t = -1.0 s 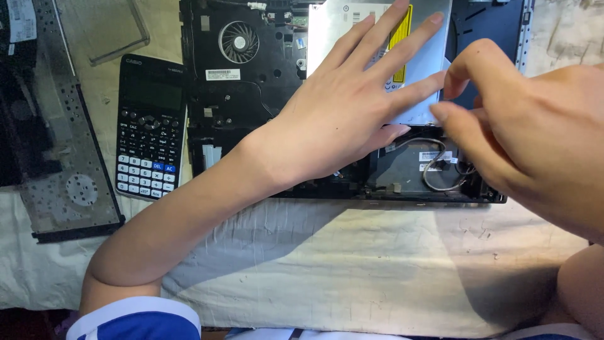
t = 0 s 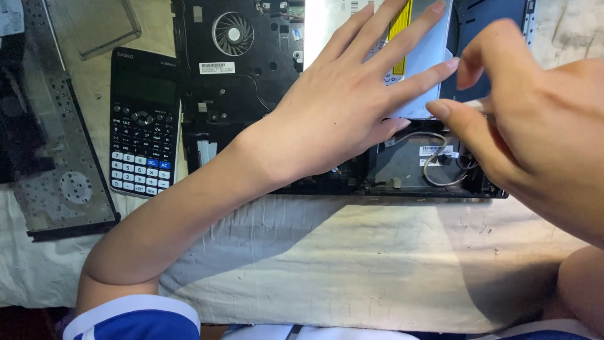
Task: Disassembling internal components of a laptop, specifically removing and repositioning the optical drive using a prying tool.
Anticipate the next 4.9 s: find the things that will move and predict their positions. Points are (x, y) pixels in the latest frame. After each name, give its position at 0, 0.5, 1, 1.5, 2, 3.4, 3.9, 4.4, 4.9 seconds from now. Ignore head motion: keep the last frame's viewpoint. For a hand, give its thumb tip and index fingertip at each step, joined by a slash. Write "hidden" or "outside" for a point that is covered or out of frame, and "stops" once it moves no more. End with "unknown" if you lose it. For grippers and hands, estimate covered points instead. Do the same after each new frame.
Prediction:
white pen-shaped prying tool: (479, 105) (467, 117) (466, 119) (471, 94) (467, 120) outside outside outside outside
left hand: (404, 111)/(450, 63) (405, 122)/(453, 61) (408, 121)/(454, 62) (407, 121)/(449, 61) (407, 117)/(453, 59) (402, 119)/(444, 58) (409, 114)/(464, 57) (406, 119)/(466, 60) (440, 77)/(478, 22)
right hand: (441, 97)/(476, 79) (438, 114)/(466, 124) (443, 119)/(467, 133) (424, 89)/(455, 136) (444, 124)/(444, 124) outside outside outside outside

